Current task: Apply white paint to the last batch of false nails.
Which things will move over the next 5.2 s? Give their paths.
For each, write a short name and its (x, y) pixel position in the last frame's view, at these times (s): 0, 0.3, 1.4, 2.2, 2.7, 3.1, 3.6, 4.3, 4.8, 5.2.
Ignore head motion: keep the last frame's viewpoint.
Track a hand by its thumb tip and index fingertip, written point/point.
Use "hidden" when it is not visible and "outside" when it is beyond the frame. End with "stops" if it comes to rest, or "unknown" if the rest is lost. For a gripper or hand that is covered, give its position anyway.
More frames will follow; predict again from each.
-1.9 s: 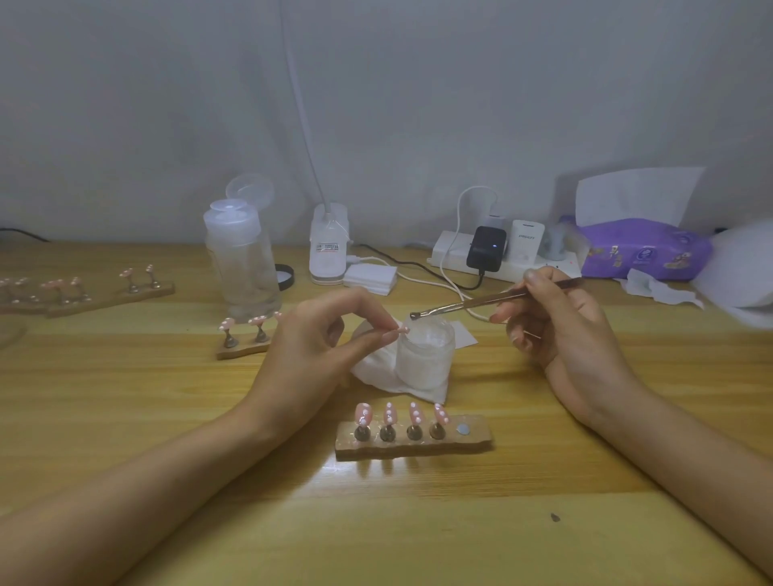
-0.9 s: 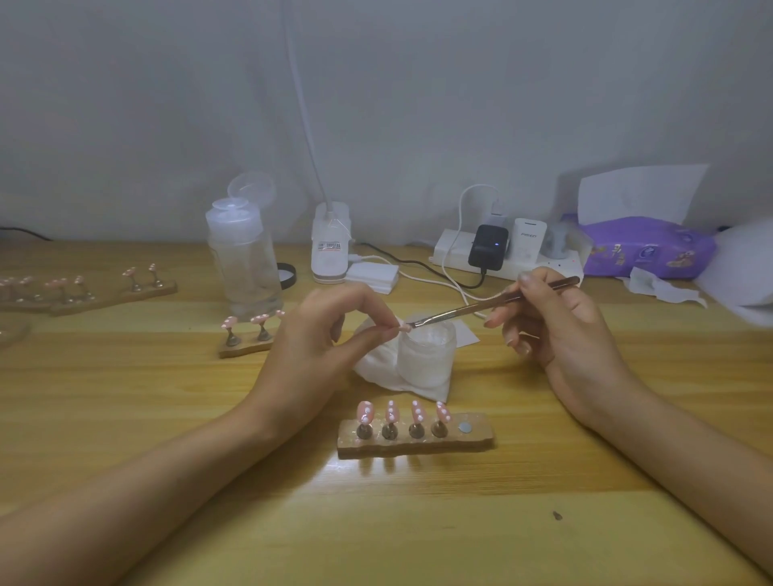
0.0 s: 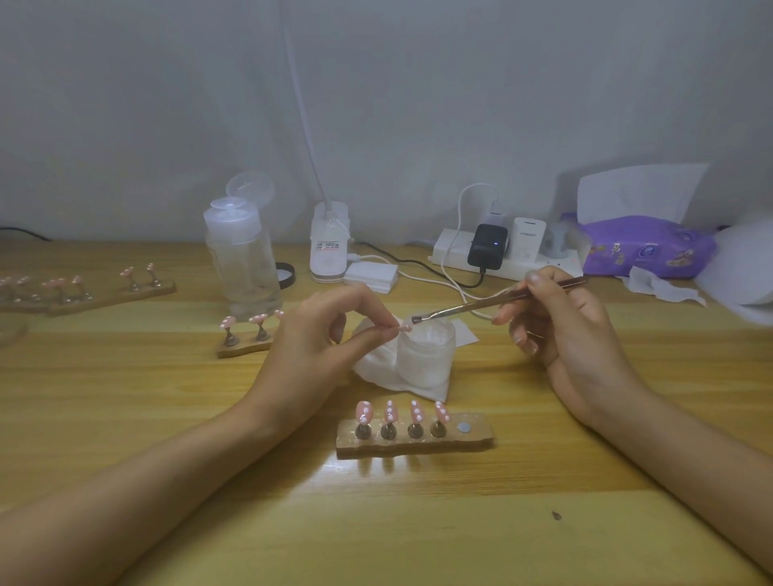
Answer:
brown nail art brush: (500, 300) (499, 297) (498, 299) (497, 300) (494, 297) (498, 300) (507, 295) (511, 284) (507, 295) (500, 295)
left hand: (395, 329)/(391, 334) (396, 332)/(392, 334) (398, 328)/(391, 335) (396, 326)/(390, 335) (398, 325)/(390, 334) (399, 324)/(388, 335) (395, 326)/(388, 332) (386, 315)/(393, 316) (397, 328)/(395, 328) (393, 329)/(393, 331)
right hand: (528, 271)/(520, 293) (530, 270)/(521, 292) (526, 271)/(518, 293) (522, 271)/(513, 292) (523, 268)/(515, 290) (526, 271)/(519, 292) (537, 261)/(527, 283) (536, 245)/(527, 273) (537, 263)/(525, 287) (533, 266)/(520, 288)

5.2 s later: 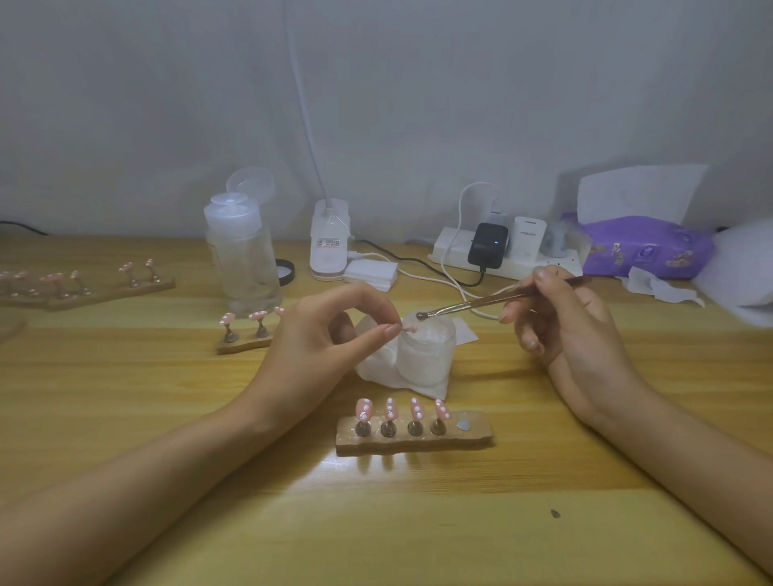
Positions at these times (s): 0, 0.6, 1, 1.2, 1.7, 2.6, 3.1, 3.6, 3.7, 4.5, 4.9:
brown nail art brush: (501, 297) (499, 301) (500, 302) (496, 302) (500, 300) (498, 302) (503, 298) (500, 303) (503, 297) (552, 275) (546, 286)
right hand: (535, 268)/(521, 290) (529, 269)/(520, 291) (526, 273)/(517, 292) (526, 271)/(515, 291) (531, 269)/(520, 291) (529, 271)/(519, 293) (536, 269)/(525, 291) (532, 272)/(521, 294) (537, 265)/(525, 290) (582, 233)/(570, 263) (567, 256)/(546, 256)

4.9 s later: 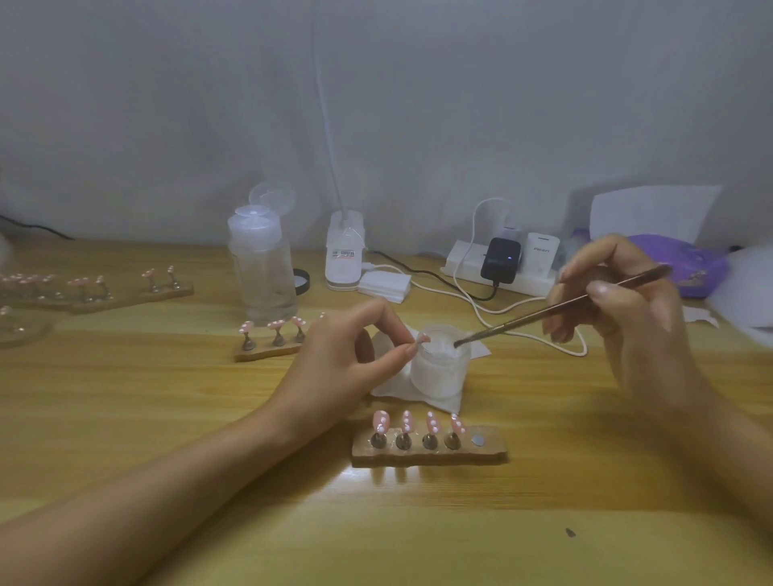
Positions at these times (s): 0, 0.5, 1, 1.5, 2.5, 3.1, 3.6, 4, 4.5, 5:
brown nail art brush: (563, 306) (550, 298) (523, 315) (520, 319) (447, 249) (474, 241) (491, 363) (559, 308) (567, 285) (534, 312)
pink false nail on metal stand: (423, 338) (427, 340) (431, 340) (432, 340) (431, 327) (468, 315) (490, 430) stops
wide pink false nail on metal stand: (380, 428) (380, 428) (380, 428) (380, 428) (380, 428) (380, 428) (380, 428) (388, 433) (420, 292) (432, 335)
left hand: (415, 350)/(405, 351) (420, 345)/(413, 348) (424, 346)/(415, 347) (426, 347)/(416, 348) (425, 337)/(408, 315) (442, 355)/(430, 348) (378, 448)/(390, 420) (389, 443)/(387, 436) (424, 302)/(417, 300) (429, 339)/(418, 339)
right hand: (584, 277)/(563, 276) (579, 270)/(576, 278) (557, 284)/(546, 305) (552, 284)/(548, 308) (425, 324)/(417, 315) (457, 332)/(470, 330) (488, 448)/(492, 440) (556, 375)/(541, 345) (588, 251)/(562, 275) (555, 286)/(567, 309)

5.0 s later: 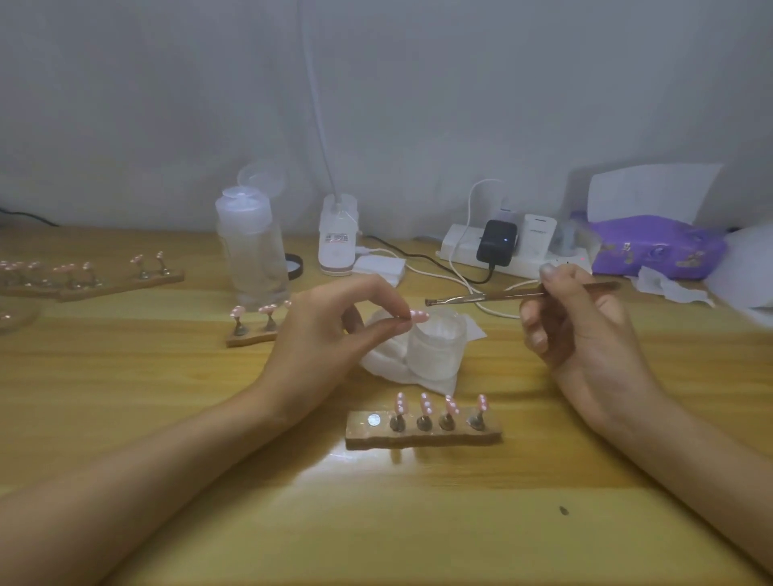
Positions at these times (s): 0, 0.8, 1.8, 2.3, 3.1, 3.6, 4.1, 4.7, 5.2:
brown nail art brush: (522, 294) (516, 306) (513, 299) (515, 308) (582, 288) (604, 275) (566, 354) (540, 389) (503, 382)
wide pink false nail on metal stand: (417, 317) (416, 323) (413, 319) (413, 317) (416, 320) (418, 321) (377, 353) (382, 402) (682, 304)
left hand: (415, 322)/(404, 322) (405, 328)/(398, 329) (403, 330)/(399, 332) (405, 329)/(401, 334) (408, 332)/(400, 336) (409, 329)/(405, 331) (378, 362)/(377, 359) (382, 423)/(380, 408) (371, 449)/(370, 417)
right hand: (543, 266)/(556, 290) (533, 275)/(553, 304) (535, 270)/(548, 301) (530, 278)/(548, 305) (583, 248)/(604, 277) (614, 261)/(611, 238) (571, 361)/(548, 352) (548, 412)/(511, 388) (469, 439)/(476, 415)

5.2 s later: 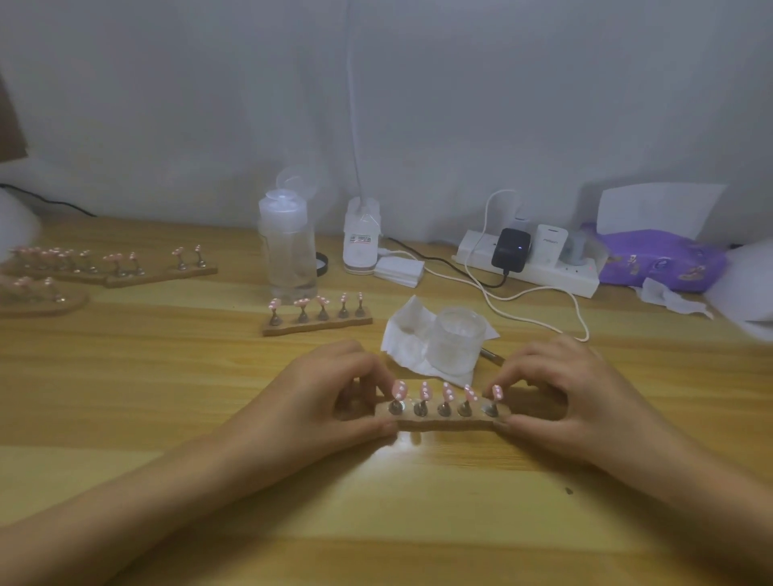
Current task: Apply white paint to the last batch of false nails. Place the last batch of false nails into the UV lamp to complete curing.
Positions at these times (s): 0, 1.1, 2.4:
wooden false nail holder: (443, 414) (714, 347) (714, 347)
left hand: (398, 430)/(398, 401) (770, 423)/(728, 382) (746, 411)/(722, 373)
right hand: (484, 426)/(491, 405) outside outside

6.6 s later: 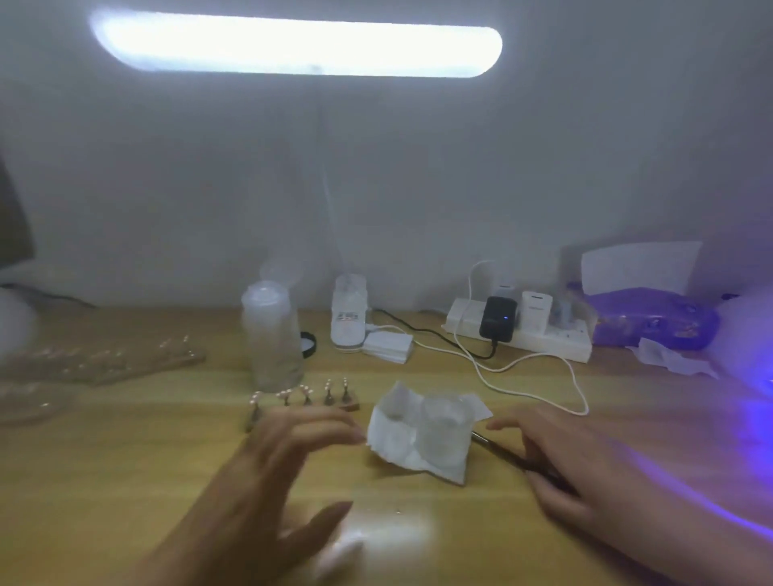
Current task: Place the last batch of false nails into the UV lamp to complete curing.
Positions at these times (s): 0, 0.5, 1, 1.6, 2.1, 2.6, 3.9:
brown nail art brush: (531, 466) (537, 420) (563, 342) (535, 353) (531, 379) (498, 379) (523, 376)
wooden false nail holder: (308, 408) (297, 409) (418, 542) (464, 548) (458, 539) stops
wide pink false nail on metal stand: (255, 405) (255, 405) (255, 405) (404, 508) (404, 525) (393, 318) (417, 397)
left hand: (369, 505)/(375, 438) (266, 425)/(237, 380) (372, 549)/(355, 487) (411, 531)/(406, 515) (403, 526)/(398, 537) (408, 343)/(406, 341) (415, 410)/(408, 408)
right hand: (527, 483)/(481, 432) (546, 429)/(528, 433) (571, 340)/(559, 332) (560, 346)/(553, 348) (554, 348)/(558, 372) (490, 347)/(507, 374) (545, 351)/(548, 367)

